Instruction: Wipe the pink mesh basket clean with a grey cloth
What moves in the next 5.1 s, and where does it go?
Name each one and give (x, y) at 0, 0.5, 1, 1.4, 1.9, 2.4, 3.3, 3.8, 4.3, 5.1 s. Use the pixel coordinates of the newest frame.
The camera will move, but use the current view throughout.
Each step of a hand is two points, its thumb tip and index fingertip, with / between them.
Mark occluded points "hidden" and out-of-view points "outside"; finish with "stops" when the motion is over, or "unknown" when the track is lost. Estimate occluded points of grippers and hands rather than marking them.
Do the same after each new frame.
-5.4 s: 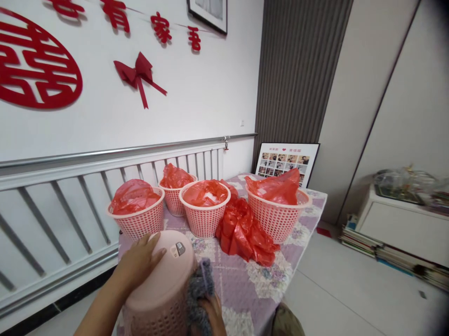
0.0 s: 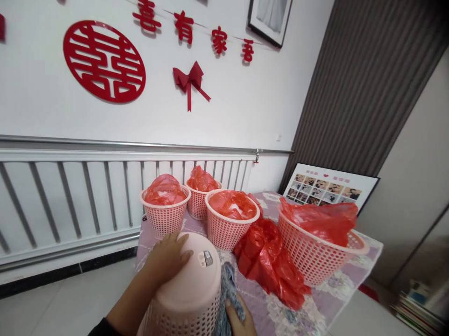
pink mesh basket with a label: (188, 291) (188, 290) (190, 285) (187, 286) (187, 282) (184, 283) (183, 280) (184, 279) (186, 280) (185, 288)
grey cloth: (228, 297) (200, 245) (201, 240) (215, 250) (215, 254) (222, 278) (183, 236) (202, 263) (225, 294) (221, 275)
left hand: (187, 250)/(187, 237) (188, 252)/(186, 238) (188, 251)/(185, 238) (190, 253)/(190, 238) (164, 250)/(155, 233) (167, 248)/(157, 233) (168, 252)/(168, 238) (168, 251)/(168, 240) (169, 251)/(169, 241) (171, 252)/(168, 244)
right hand: (227, 298)/(224, 289) (193, 235)/(187, 234) (190, 233)/(189, 236) (207, 239)/(202, 241) (208, 240)/(203, 240) (216, 253)/(211, 247) (176, 233)/(174, 232) unknown

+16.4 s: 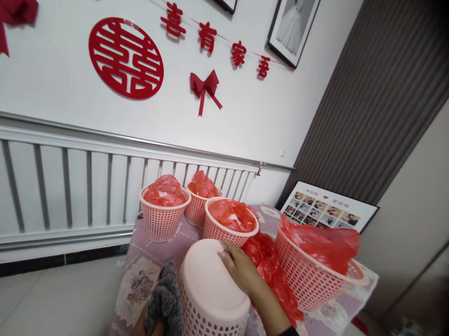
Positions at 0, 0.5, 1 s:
right hand: (221, 252)/(219, 241) (230, 248)/(230, 234) (229, 247)/(226, 234)

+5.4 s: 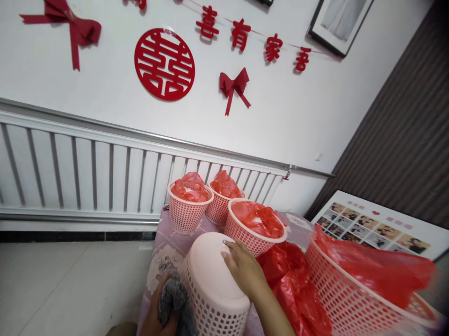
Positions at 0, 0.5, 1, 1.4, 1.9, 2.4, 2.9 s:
grey cloth: (174, 301) (172, 286) (180, 277) (179, 264) (187, 245) (221, 238) (221, 233)
left hand: (170, 302)/(165, 277) (168, 295)/(168, 271) (174, 267)/(170, 244) (182, 264)/(185, 253) (186, 243)/(192, 226) (211, 231)/(220, 223) (212, 226)/(218, 221)
right hand: (225, 253)/(226, 243) (226, 253)/(226, 243) (225, 253)/(226, 244) (226, 252)/(226, 243) (228, 248)/(227, 241) (236, 249)/(238, 233) (236, 248)/(237, 233)

